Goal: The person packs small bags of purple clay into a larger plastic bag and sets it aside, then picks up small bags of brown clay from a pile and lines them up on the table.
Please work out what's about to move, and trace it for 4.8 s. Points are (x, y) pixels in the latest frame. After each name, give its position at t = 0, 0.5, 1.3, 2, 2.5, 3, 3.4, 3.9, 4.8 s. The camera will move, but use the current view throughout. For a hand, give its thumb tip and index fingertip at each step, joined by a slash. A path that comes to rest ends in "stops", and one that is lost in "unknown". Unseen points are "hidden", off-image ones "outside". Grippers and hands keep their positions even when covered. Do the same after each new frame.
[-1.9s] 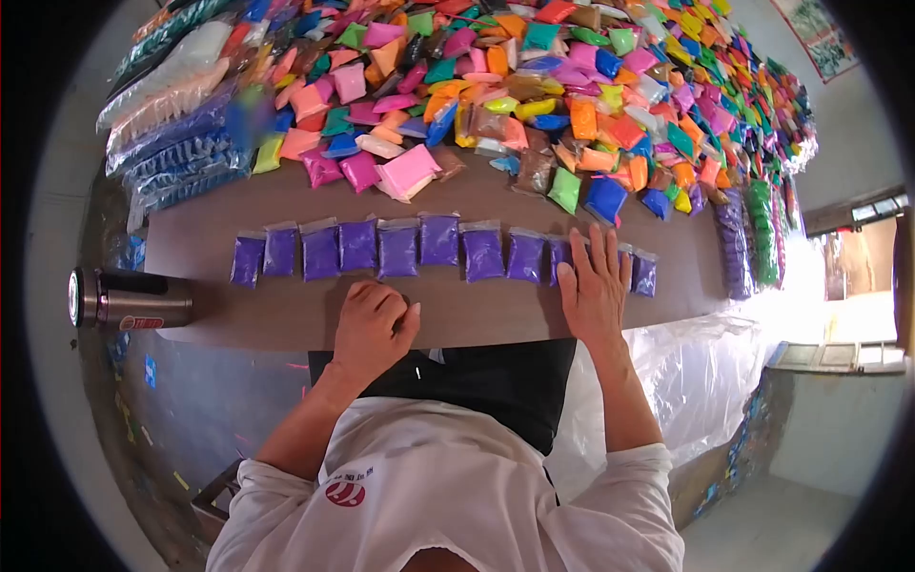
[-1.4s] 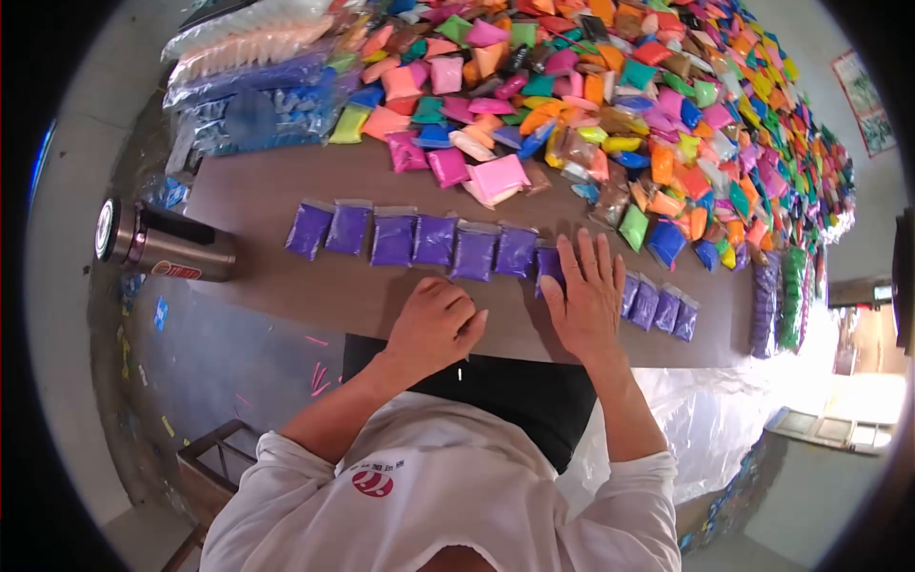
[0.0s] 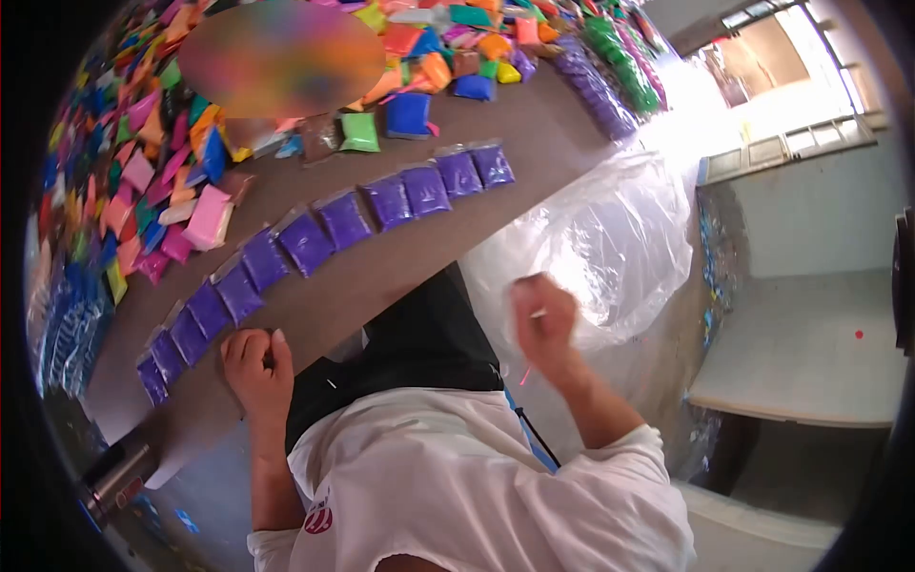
large clear plastic bag: hidden hidden (600, 251) (650, 237) (520, 218) (400, 234) (370, 245) (347, 285) (384, 349)
left hand: (275, 332)/(269, 348) (271, 328)/(267, 352) (269, 328)/(266, 352) (269, 334)/(268, 345) (322, 331)/(355, 346) (308, 331)/(340, 338) (273, 332)/(325, 322) (242, 319)/(275, 334) (289, 333)/(309, 349)
right hand: (510, 290)/(515, 304) (585, 259)/(599, 257) (591, 270)/(595, 271) (728, 235)/(724, 230) (503, 330)/(522, 332) (397, 394)/(411, 386) (375, 397)/(384, 388) (376, 422)/(381, 404) (371, 346)/(365, 372)

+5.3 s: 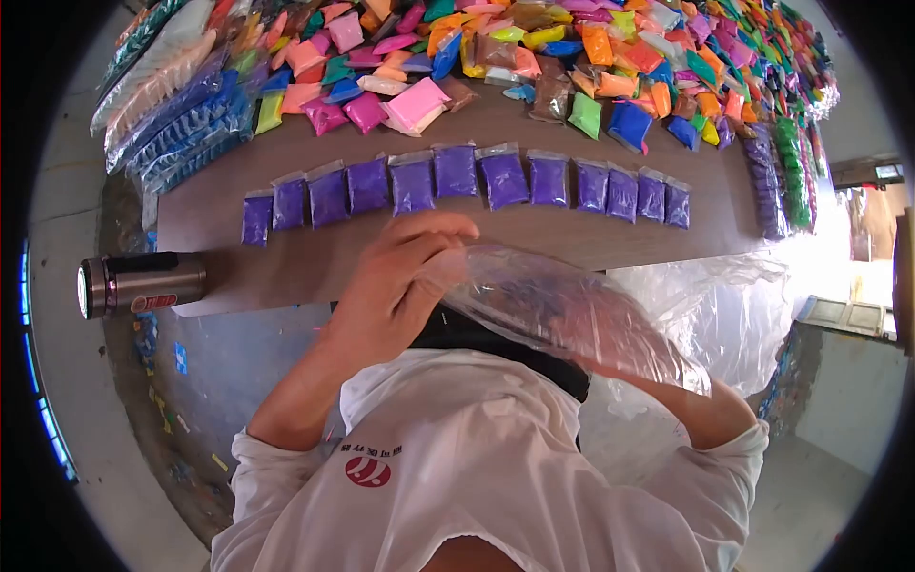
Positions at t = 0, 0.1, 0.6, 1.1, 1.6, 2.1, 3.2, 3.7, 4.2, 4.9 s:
large clear plastic bag: (565, 307) (561, 313) (552, 282) (507, 257) (494, 260) (522, 234) (521, 254) (520, 256) (527, 263) (510, 245)
small purple clay bag: (678, 204) (678, 204) (678, 204) (678, 204) (678, 204) (678, 204) (685, 207) (660, 193) (657, 191) (782, 280)
small purple clay bag: (650, 196) (650, 196) (650, 196) (650, 196) (650, 196) (650, 196) (650, 196) (650, 196) (650, 208) (769, 296)
left hand: (461, 263)/(454, 266) (452, 267)/(447, 275) (437, 232)/(450, 244) (421, 252)/(409, 240) (364, 222)/(377, 209) (392, 223)/(408, 211) (384, 226)/(404, 228) (380, 224)/(405, 229) (390, 223)/(413, 227) (393, 226)/(411, 231)
right hand: (554, 333)/(552, 304) (573, 323)/(576, 286) (490, 326)/(477, 276) (427, 338)/(415, 271) (535, 302)/(557, 294) (449, 327)/(447, 255) (687, 204)/(689, 209) (661, 192)/(662, 183) (653, 193)/(662, 182) (807, 302)/(789, 235)

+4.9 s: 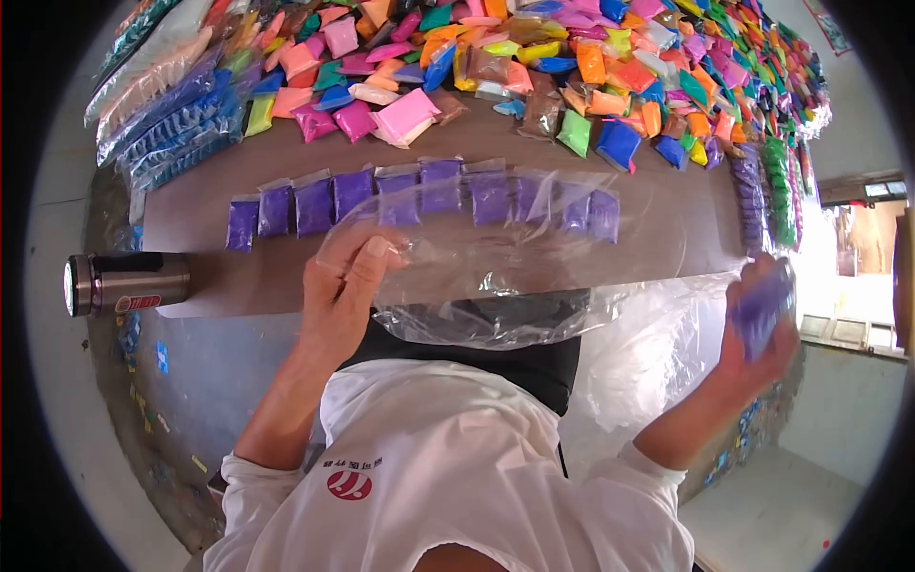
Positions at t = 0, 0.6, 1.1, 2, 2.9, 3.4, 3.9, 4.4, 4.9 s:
large clear plastic bag: (493, 265) (501, 275) (497, 283) (490, 252) (465, 238) (482, 243) (484, 227) (485, 251) (483, 273)
small purple clay bag: (763, 305) (494, 277) (454, 292) (444, 249) (425, 235) (416, 261) (423, 248) (411, 270) (396, 273)
small purple clay bag: (751, 319) (451, 295) (424, 306) (408, 261) (385, 258) (376, 281) (383, 264) (368, 279) (358, 282)
left hand: (377, 242)/(396, 246) (402, 254)/(419, 246) (395, 251)/(414, 249) (361, 294)/(361, 278) (347, 310)/(342, 290) (372, 321)/(357, 308) (383, 301)/(368, 288) (380, 303)/(369, 295) (377, 303)/(369, 281)
right hand: (788, 325)/(773, 260) (477, 292)/(511, 260) (444, 316)/(437, 266) (429, 260)/(434, 222) (405, 248)/(424, 218) (397, 277)/(413, 241) (416, 262)/(423, 234) (398, 304)/(390, 250) (390, 311)/(397, 255)

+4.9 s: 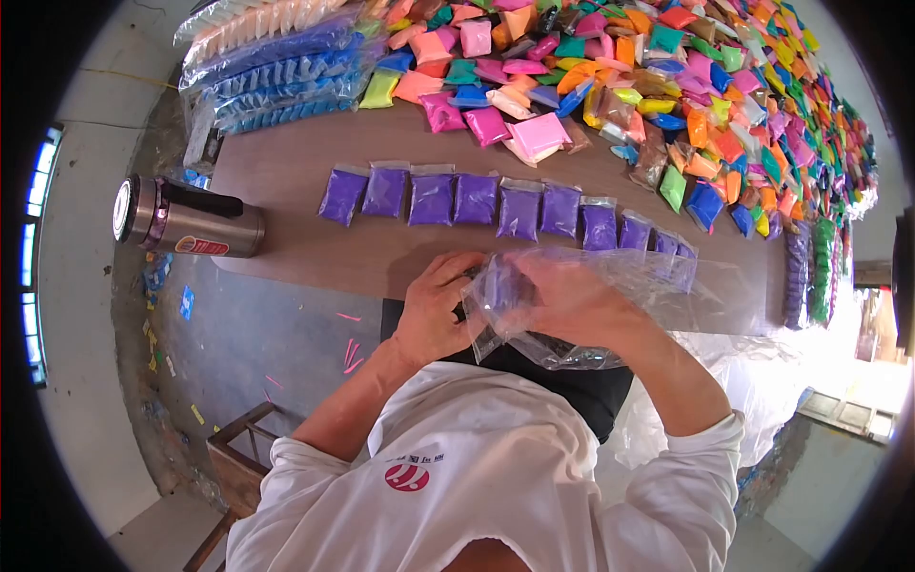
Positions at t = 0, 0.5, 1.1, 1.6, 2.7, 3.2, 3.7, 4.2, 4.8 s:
small purple clay bag: (685, 266) (685, 266) (685, 266) (685, 266) (693, 272) (692, 272) (684, 254) (698, 429) (559, 290)
small purple clay bag: (663, 253) (663, 253) (663, 253) (663, 253) (663, 253) (663, 253) (667, 266) (686, 449) (540, 288)
left hand: (482, 308)/(481, 284) (481, 308)/(478, 296) (510, 314)/(496, 274) (500, 318)/(495, 276) (498, 309)/(498, 277) (497, 312)/(498, 277) (501, 313)/(496, 276) (502, 311)/(496, 272) (498, 312)/(483, 295)
right hand: (505, 319)/(515, 267) (512, 303)/(531, 277) (513, 305)/(529, 284) (531, 318)/(542, 285) (690, 282)/(699, 262) (684, 287)/(693, 271) (672, 272)/(684, 241) (647, 453)/(687, 415) (537, 315)/(561, 257)

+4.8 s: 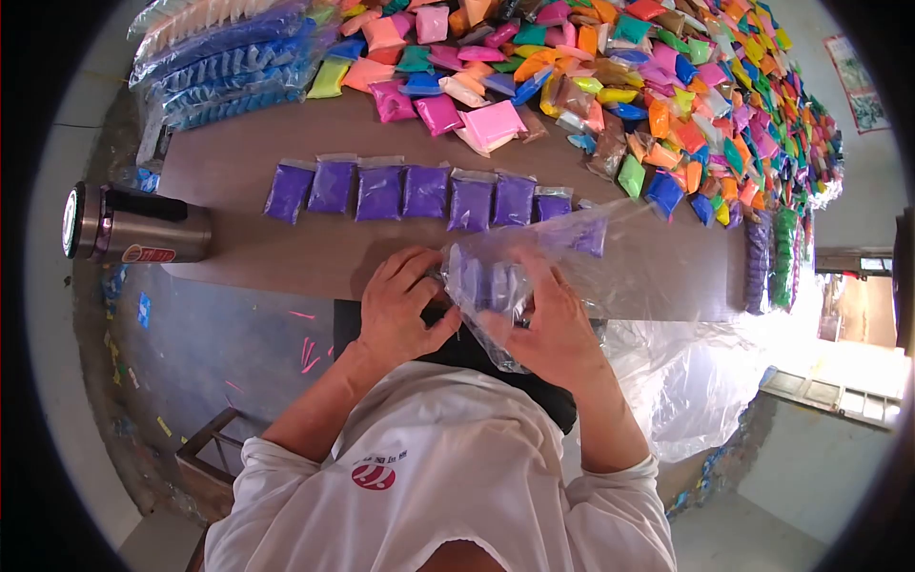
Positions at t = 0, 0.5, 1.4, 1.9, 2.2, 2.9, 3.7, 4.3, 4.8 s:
large clear plastic bag: (550, 279) (546, 290) (550, 306) (546, 307) (542, 306) (554, 300) (553, 285) (554, 296) (555, 295)
small purple clay bag: (515, 286) (500, 284) (493, 286) (493, 285) (493, 284) (494, 282) (500, 282) stops
small purple clay bag: (495, 283) (483, 282) (476, 282) (477, 281) (477, 282) (477, 279) (484, 280) stops
small purple clay bag: (589, 230) (589, 230) (596, 236) (567, 216) (566, 218) (597, 439) (536, 300) stops
small purple clay bag: (553, 214) (553, 214) (553, 214) (553, 214) (549, 228) (588, 457) (519, 299) (517, 291) (520, 292)
left hand: (452, 309)/(436, 292) (457, 309)/(448, 264) (454, 309)/(444, 267) (453, 308)/(447, 269) (453, 309)/(444, 268) (460, 309)/(449, 267) (452, 308)/(436, 284) (453, 309)/(437, 279) (451, 310)/(436, 287)
right hand: (493, 312)/(516, 251) (508, 329)/(523, 269) (588, 245)/(596, 214) (558, 228)/(566, 189) (550, 234)/(568, 200) (560, 478)/(587, 412) (520, 326)/(551, 260) (688, 467)/(674, 438) (530, 205)/(540, 167)

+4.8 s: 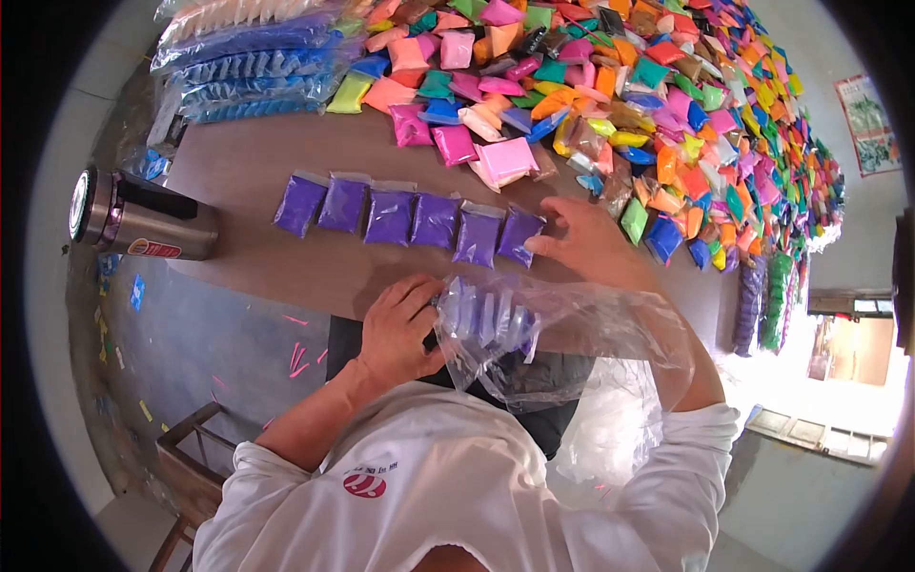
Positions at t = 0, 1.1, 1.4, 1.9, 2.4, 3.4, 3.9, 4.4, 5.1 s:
small purple clay bag: (520, 236) (492, 238) (651, 220) (602, 378) (555, 330) (556, 337) (551, 337) (548, 338) (557, 341)
small purple clay bag: (478, 236) (475, 253) (638, 241) (576, 393) (539, 331) (547, 332) stops
small purple clay bag: (435, 222) (435, 222) (435, 222) (435, 222) (435, 222) (435, 222) (435, 221) (399, 212) (414, 153)
small purple clay bag: (389, 216) (389, 216) (389, 216) (389, 216) (389, 216) (389, 216) (389, 216) (389, 216) (409, 178)
left hand: (449, 338)/(437, 315) (448, 342)/(435, 316) (452, 337)/(447, 292) (457, 335)/(451, 294) (449, 337)/(437, 308) (449, 337)/(438, 317) stops
right hand: (534, 244)/(547, 206) (493, 262)/(496, 229) (655, 236)/(663, 206) (573, 399)/(611, 358) (550, 347)/(578, 319) (496, 183)/(500, 170) (450, 226)/(450, 196) (400, 213)/(399, 181) (424, 178)/(425, 140)

